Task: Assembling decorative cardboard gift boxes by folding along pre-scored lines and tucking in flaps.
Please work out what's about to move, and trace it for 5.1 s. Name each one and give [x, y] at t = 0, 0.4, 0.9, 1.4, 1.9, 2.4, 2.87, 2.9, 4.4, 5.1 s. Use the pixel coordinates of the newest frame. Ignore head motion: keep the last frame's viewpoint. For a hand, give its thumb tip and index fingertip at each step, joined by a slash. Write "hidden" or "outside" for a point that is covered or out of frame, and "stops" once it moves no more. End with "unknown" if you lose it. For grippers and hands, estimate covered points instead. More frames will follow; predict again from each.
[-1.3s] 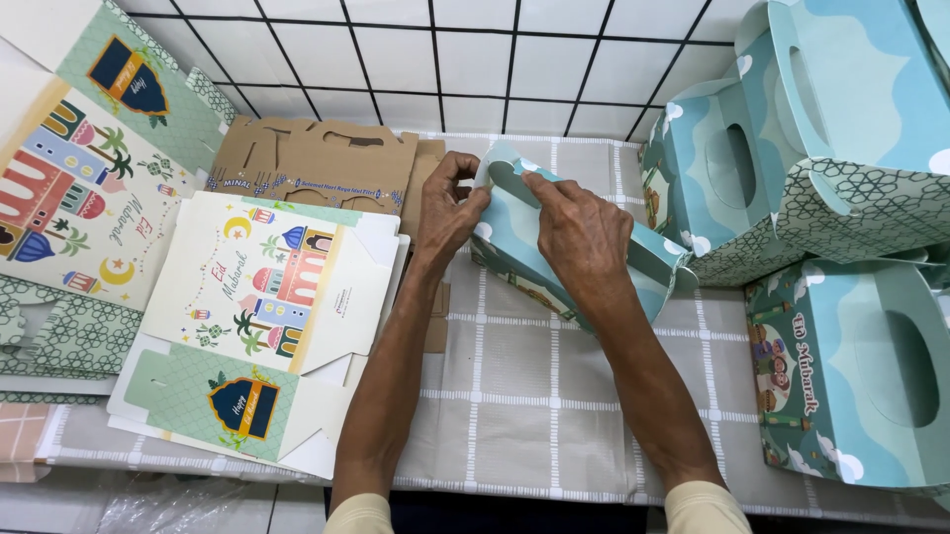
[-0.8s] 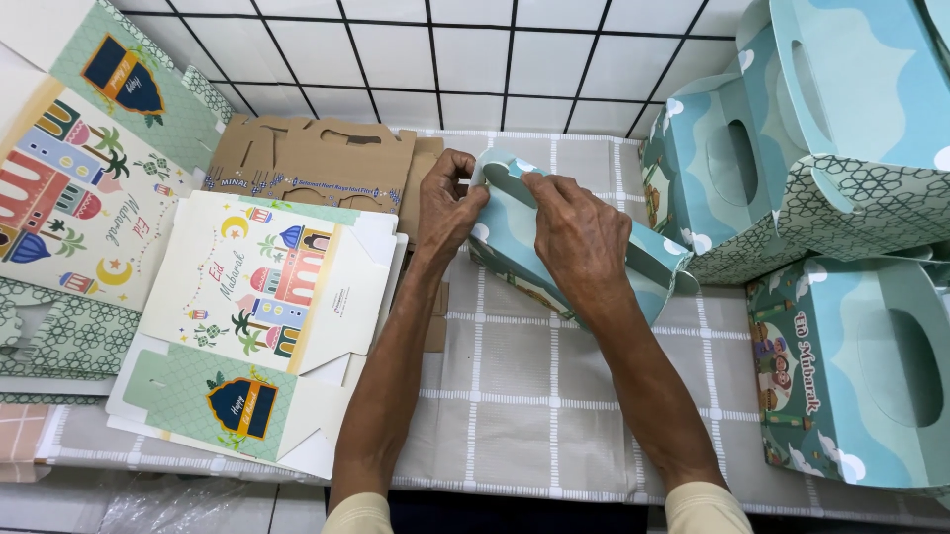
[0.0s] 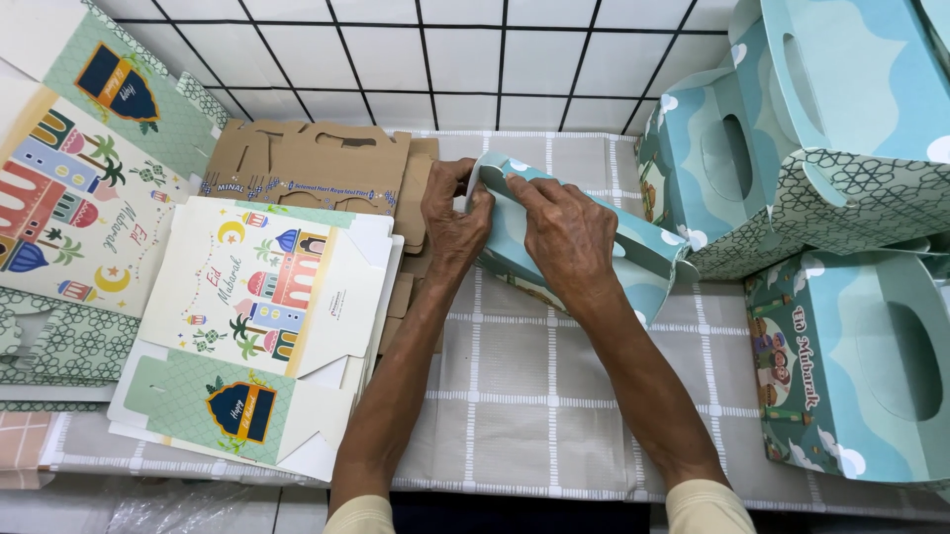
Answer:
teal gable gift box with handle: [572, 242] [576, 242] [580, 242] [579, 244] [580, 244] [582, 244] [586, 246] [587, 246] [554, 170] [544, 164]
left hand: [478, 186]/[478, 165] [484, 183]/[492, 161] [485, 184]/[495, 171] [488, 182]/[504, 174] [495, 183]/[500, 174] [495, 184]/[506, 177] [501, 190]/[511, 185] [497, 189]/[507, 183] [521, 181]/[510, 149] [515, 198]/[526, 162]
right hand: [532, 198]/[507, 183] [528, 191]/[517, 188] [530, 191]/[518, 193] [538, 186]/[523, 191] [535, 189]/[520, 190] [535, 189]/[523, 193] [541, 183]/[533, 187] [540, 183]/[534, 184] [584, 157]/[615, 122] [611, 144]/[585, 130]

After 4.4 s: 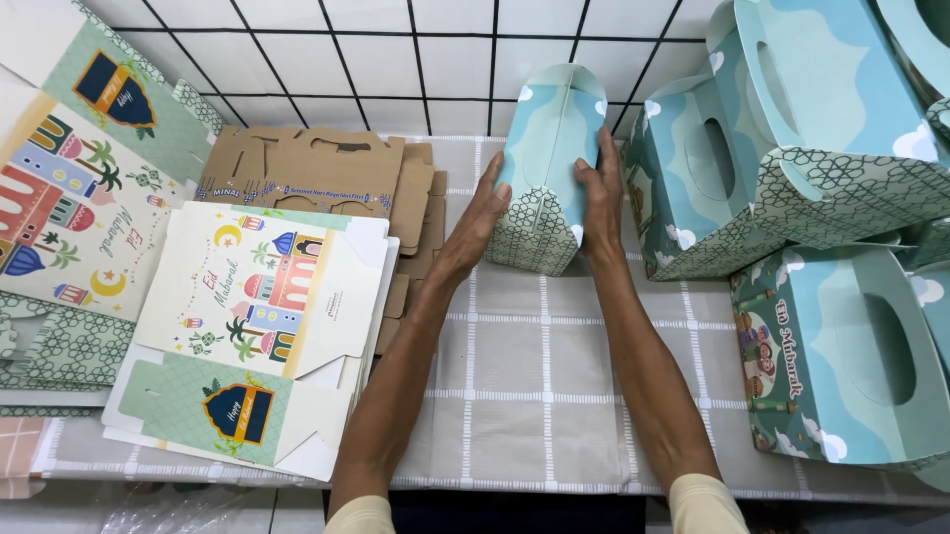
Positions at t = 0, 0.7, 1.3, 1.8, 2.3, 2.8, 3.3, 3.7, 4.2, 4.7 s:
teal gable gift box with handle: [546, 171] [536, 165] [541, 194] [601, 240] [649, 314] [724, 427] [757, 423] [757, 423] [760, 415] [738, 357]
left hand: [515, 180]/[503, 151] [509, 198]/[518, 164] [508, 183]/[475, 145] [432, 237]/[441, 180] [579, 248]/[585, 231] [641, 343]/[642, 319] [604, 302]/[604, 275] [642, 349]/[647, 341] [734, 524]/[754, 407] [730, 478]/[776, 411]
right hand: [575, 158]/[603, 125] [601, 144]/[576, 132] [576, 213]/[557, 175] [393, 259]/[400, 201] [412, 231]/[433, 179] [391, 253]/[401, 206] [514, 179]/[528, 147] [556, 205]/[556, 194] [537, 242]/[534, 226] [566, 214]/[578, 191]

